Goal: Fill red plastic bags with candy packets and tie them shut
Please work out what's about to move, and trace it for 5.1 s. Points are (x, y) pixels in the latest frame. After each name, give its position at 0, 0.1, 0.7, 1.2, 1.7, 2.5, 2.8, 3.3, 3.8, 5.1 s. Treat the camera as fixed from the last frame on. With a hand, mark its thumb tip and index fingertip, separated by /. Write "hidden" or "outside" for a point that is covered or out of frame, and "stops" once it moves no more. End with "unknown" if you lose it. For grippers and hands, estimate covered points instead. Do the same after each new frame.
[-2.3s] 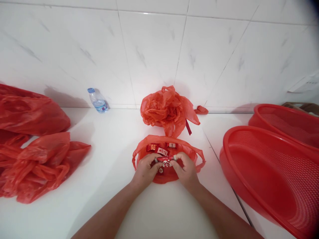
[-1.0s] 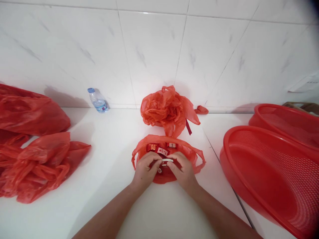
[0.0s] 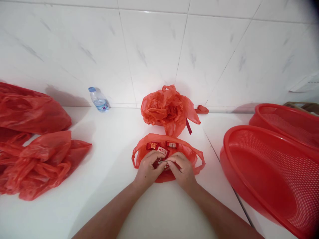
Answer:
left hand: (164, 162)/(165, 160) (164, 162)/(166, 162) (165, 163)/(166, 158) (164, 161)/(164, 162) (162, 160)/(165, 163) (162, 163)/(165, 165) (163, 164)/(167, 167) (163, 164)/(167, 168) (163, 164)/(167, 165) (162, 165)/(166, 169)
right hand: (170, 162)/(166, 163) (169, 162)/(166, 163) (173, 162)/(170, 162) (172, 161)/(169, 161) (171, 161)/(169, 160) (169, 164)/(168, 165) (170, 164)/(168, 168) stops

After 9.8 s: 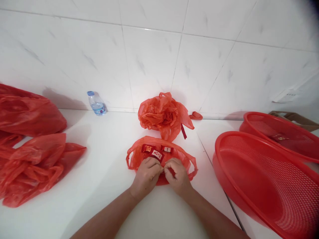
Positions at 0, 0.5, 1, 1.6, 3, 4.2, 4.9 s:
left hand: (160, 168)/(163, 173) (159, 165)/(162, 163) (161, 162)/(164, 165) (162, 165)/(165, 165) (161, 164)/(165, 162) (162, 166)/(165, 164) (162, 166)/(165, 165)
right hand: (167, 169)/(166, 173) (169, 166)/(167, 166) (169, 162)/(168, 166) (167, 166)/(165, 164) (167, 165)/(163, 164) (168, 167)/(164, 165) (169, 166)/(165, 166)

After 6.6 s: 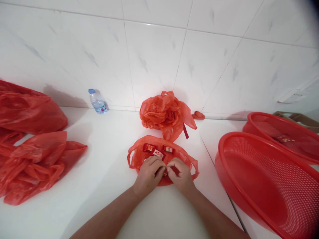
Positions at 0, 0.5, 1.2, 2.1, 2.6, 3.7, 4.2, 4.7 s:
red candy packet with white edge: (165, 171) (165, 171) (164, 166) (169, 157) (168, 154) stops
red candy packet with white label: (159, 154) (159, 154) (159, 154) (156, 156) (164, 164) (164, 166) (164, 169) (166, 171)
left hand: (163, 167)/(165, 170) (163, 167)/(166, 171) (159, 164)/(161, 165) (154, 159)/(159, 150) (163, 168)/(163, 156) (162, 166)/(165, 164) (162, 167)/(165, 170) (162, 168)/(165, 175)
right hand: (170, 168)/(169, 172) (170, 168)/(169, 171) (168, 167)/(167, 167) (171, 162)/(167, 155) (172, 165)/(170, 165) (169, 166)/(167, 169) (170, 167)/(169, 172) (170, 170)/(170, 175)

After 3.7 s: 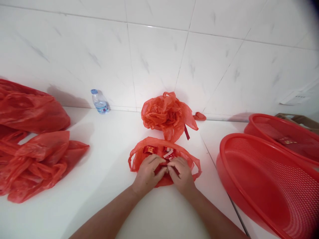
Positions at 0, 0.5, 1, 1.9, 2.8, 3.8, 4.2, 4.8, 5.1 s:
red candy packet with white label: (165, 167) (166, 169) (167, 171) (166, 170) (165, 168) (166, 169) (166, 170) (165, 170) (159, 161)
left hand: (163, 167)/(166, 165) (163, 167)/(166, 170) (164, 168)/(166, 175) (163, 168)/(165, 171) (162, 166)/(165, 170) (161, 167)/(163, 171) (162, 167)/(165, 171) (163, 167)/(164, 172) (153, 158)/(156, 152)
right hand: (170, 166)/(168, 170) (171, 168)/(170, 172) (171, 170)/(171, 175) (171, 168)/(171, 172) (170, 168)/(168, 170) (170, 167)/(169, 171) (170, 168)/(168, 173) (170, 168)/(168, 171) (175, 161)/(175, 151)

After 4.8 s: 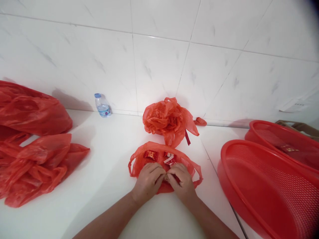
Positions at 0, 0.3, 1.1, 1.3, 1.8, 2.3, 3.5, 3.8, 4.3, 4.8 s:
red candy packet with white edge: (170, 160) (170, 160) (171, 163) (170, 163) (171, 163) (169, 165) (167, 174) (167, 174) (169, 174) (176, 169)
red candy packet with white label: (166, 176) (159, 167) (159, 167) (159, 167) (159, 167) (159, 168) (160, 170) stops
red candy packet with gold print: (151, 155) (151, 155) (152, 156) (152, 155) (155, 161) (152, 154) (152, 167) (152, 166) (153, 165) (148, 159)
left hand: (163, 173)/(165, 178) (154, 163)/(157, 157) (147, 174)/(157, 161) (145, 165)/(154, 156) (156, 164)/(159, 152) (158, 173)/(160, 164) (152, 160)/(155, 155) (154, 162)/(158, 156) (157, 175)/(154, 164) (142, 167)/(149, 159)
right hand: (170, 174)/(168, 177) (176, 167)/(176, 156) (173, 168)/(174, 156) (173, 171)/(172, 157) (172, 169)/(174, 158) (175, 173)/(170, 161) (173, 167)/(166, 160) (174, 167)/(169, 163) (169, 180)/(166, 168) (174, 169)/(172, 164)

